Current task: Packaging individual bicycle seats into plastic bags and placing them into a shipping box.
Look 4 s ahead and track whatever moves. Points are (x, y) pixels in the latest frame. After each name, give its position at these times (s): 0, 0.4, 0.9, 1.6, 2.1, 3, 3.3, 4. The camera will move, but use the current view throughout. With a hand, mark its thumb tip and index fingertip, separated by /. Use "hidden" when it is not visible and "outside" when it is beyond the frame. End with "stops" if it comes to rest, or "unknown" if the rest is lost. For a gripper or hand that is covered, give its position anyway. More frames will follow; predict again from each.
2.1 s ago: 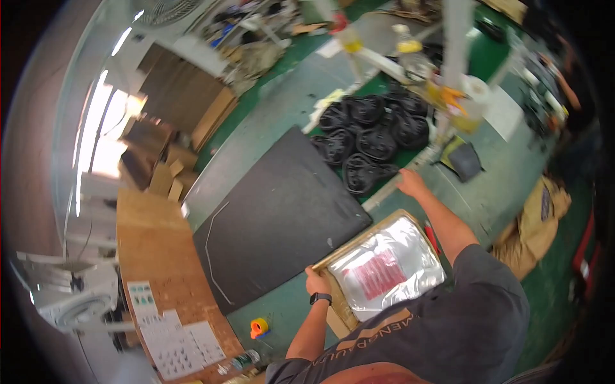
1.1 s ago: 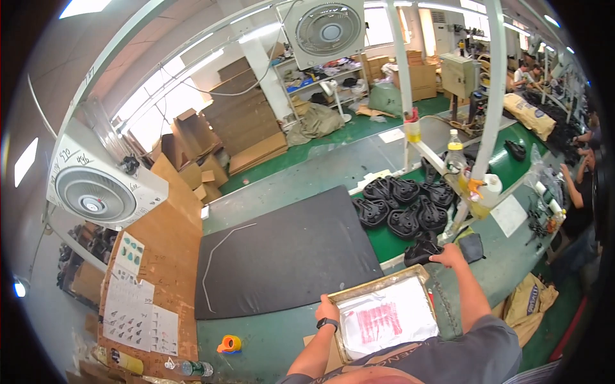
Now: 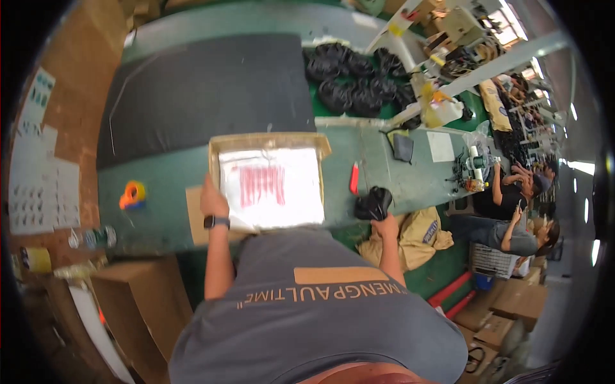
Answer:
black bicycle seat: (374, 204) (372, 205) (369, 207) (373, 209) (372, 211) (284, 173) (320, 166) (261, 101)
clear plastic bag: hidden hidden hidden hidden (272, 181) (254, 203) (248, 184) (242, 101)
left hand: (214, 191)/(207, 174) (313, 191)/(304, 187) (307, 189)/(302, 187) (305, 186)/(304, 185) (287, 185)/(289, 190) (264, 210)/(271, 212) (249, 163)/(254, 168) (246, 61)/(249, 64)
right hand: (372, 222)/(385, 215) (372, 220)/(386, 214) (362, 229)/(379, 222) (364, 227)/(374, 222) (365, 221)/(359, 228) (307, 212)/(302, 206) (339, 221)/(337, 202) (362, 130)/(359, 129)

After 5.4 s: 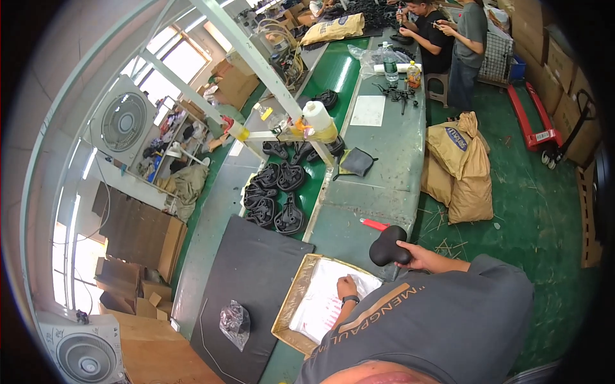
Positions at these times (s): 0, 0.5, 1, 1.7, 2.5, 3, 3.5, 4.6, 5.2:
black bicycle seat: (389, 247) (390, 249) (349, 246) (336, 228) (284, 261) (258, 293) stops
black bicycle seat: (289, 217) (289, 217) (289, 217) (289, 217) (289, 217) (290, 214) (364, 243) (382, 244) (371, 257)
clear plastic bag: hidden (331, 291) (331, 291) (320, 289) (276, 274) (260, 299) stops
left hand: (350, 273)/(347, 278) (337, 284)/(339, 282) (323, 298)/(328, 297) (280, 307)/(284, 304) (233, 274)/(237, 271) (310, 281)/(311, 281) (360, 271)/(354, 276) (360, 273)/(354, 278) (327, 299)/(331, 300)
right hand: (399, 241)/(395, 251) (408, 272)/(413, 239) (374, 269)/(368, 263) (365, 260)/(354, 254) (307, 218)/(310, 216) (293, 198)/(293, 209) (364, 233)/(375, 245) (407, 251)/(395, 257) (385, 273)/(381, 270)

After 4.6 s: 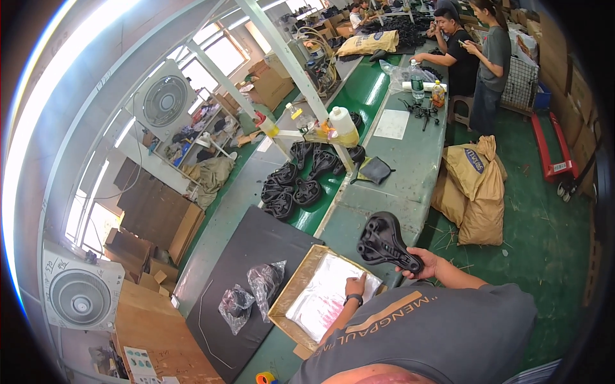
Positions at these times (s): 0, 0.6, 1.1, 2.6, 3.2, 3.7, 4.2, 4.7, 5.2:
black bicycle seat: (384, 243) (372, 253) (328, 279) (342, 230) (281, 283) stops
black bicycle seat: (307, 192) (307, 192) (307, 192) (307, 192) (307, 192) (308, 215) (363, 243) (370, 244) (366, 247)
clear plastic bag: hidden (340, 295) (340, 307) (350, 228) (281, 287) stops
left hand: (362, 273)/(356, 278) (326, 293)/(330, 295) (340, 302)/(341, 299) (335, 265)/(337, 260) (270, 300)/(264, 304) (267, 302)/(265, 303) (273, 301)/(266, 304) (358, 268)/(354, 272) (347, 283)/(350, 282)
right hand: (406, 251)/(395, 257) (383, 269)/(380, 267) (351, 288)/(346, 290) (362, 258)/(359, 237) (326, 214)/(326, 214) (307, 191)/(308, 204) (363, 245)/(372, 234) (384, 259)/(387, 231) (377, 268)/(388, 255)

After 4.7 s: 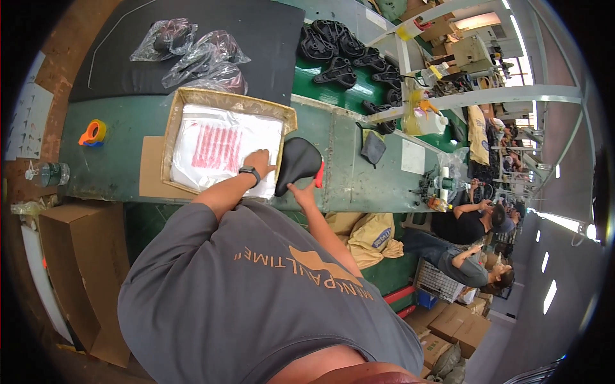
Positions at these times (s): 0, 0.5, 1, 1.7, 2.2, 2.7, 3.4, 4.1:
black bicycle seat: (298, 162) (293, 159) (308, 159) (309, 173) (272, 176) (293, 110) (195, 55) (187, 59)
clear plastic bag: hidden hidden (228, 157) (262, 201) (255, 176) (294, 119) (200, 55) (190, 59)
left hand: (273, 164)/(266, 160) (253, 158)/(254, 160) (247, 159)/(251, 161) (252, 183)/(259, 186) (257, 157)/(260, 156) (283, 146)/(279, 126) (196, 79)/(190, 81) (180, 82)/(175, 88)
right hand: (288, 185)/(316, 177) (277, 181)/(290, 184) (313, 179)/(311, 176) (304, 202)/(295, 197) (284, 211)/(301, 174) (293, 184)/(305, 154) (348, 131)/(358, 129) (368, 128)/(376, 127)

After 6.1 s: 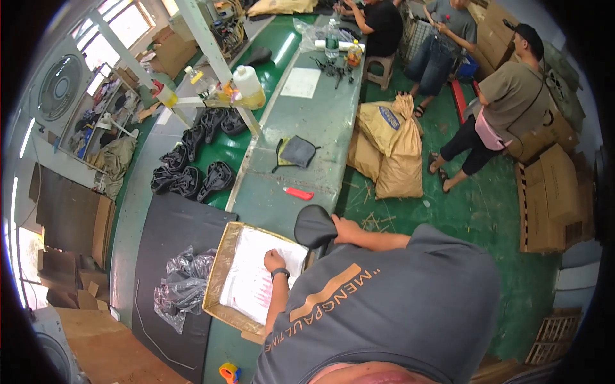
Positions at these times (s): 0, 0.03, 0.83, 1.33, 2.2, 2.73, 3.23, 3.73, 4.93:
black bicycle seat: (315, 227) (315, 228) (309, 218) (244, 269) (255, 277) (202, 250) (165, 283) (177, 273) (183, 296)
black bicycle seat: (217, 179) (217, 179) (217, 179) (217, 179) (217, 179) (217, 179) (217, 179) (221, 179) (285, 209)
clear plastic bag: hidden hidden (260, 271) (268, 293) (245, 266) (203, 248) (165, 283) (176, 275) (185, 298)
left hand: (276, 245)/(275, 248) (274, 247)/(275, 249) (259, 265)/(261, 264) (264, 275)/(269, 273) (233, 289)/(239, 289) (228, 276)/(228, 265) (182, 302)/(191, 293) (212, 300)/(203, 307) (247, 285)/(246, 283)
right hand: (336, 242)/(334, 215) (336, 242)/(334, 215) (316, 227)/(317, 233) (276, 272)/(265, 269) (291, 270)/(265, 247) (258, 275)/(239, 255) (256, 256)/(257, 257) (208, 189)/(215, 181) (309, 225)/(304, 223)

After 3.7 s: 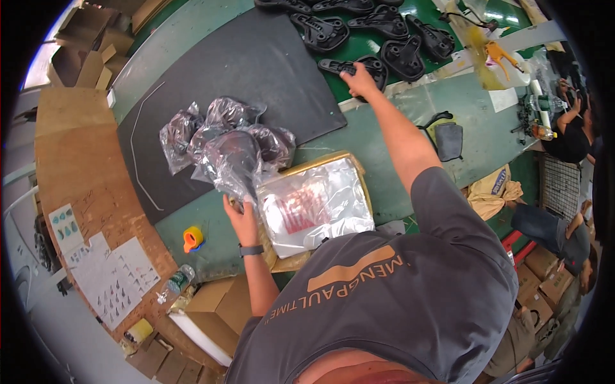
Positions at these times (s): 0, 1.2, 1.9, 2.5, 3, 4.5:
black bicycle seat: (233, 158) (234, 224) (234, 224) (234, 224) (234, 224) hidden
black bicycle seat: (362, 72) (403, 207) (373, 269) (420, 297) (373, 302) (214, 130)
clear plastic bag: (231, 165) (235, 230) (235, 230) (235, 230) (235, 230) hidden
clear plastic bag: hidden (305, 245) (351, 308) (373, 323) (359, 323) (216, 134)
left hand: (246, 201)/(226, 195) (312, 245)/(311, 238) (349, 281)/(350, 275) (327, 278)/(331, 278) (338, 292)/(344, 286) (221, 149)/(231, 153)
right hand: (343, 71)/(355, 67) (407, 240)/(401, 223) (375, 288)/(367, 270) (408, 314)/(399, 294) (390, 297)/(398, 282) (385, 277)/(386, 254)

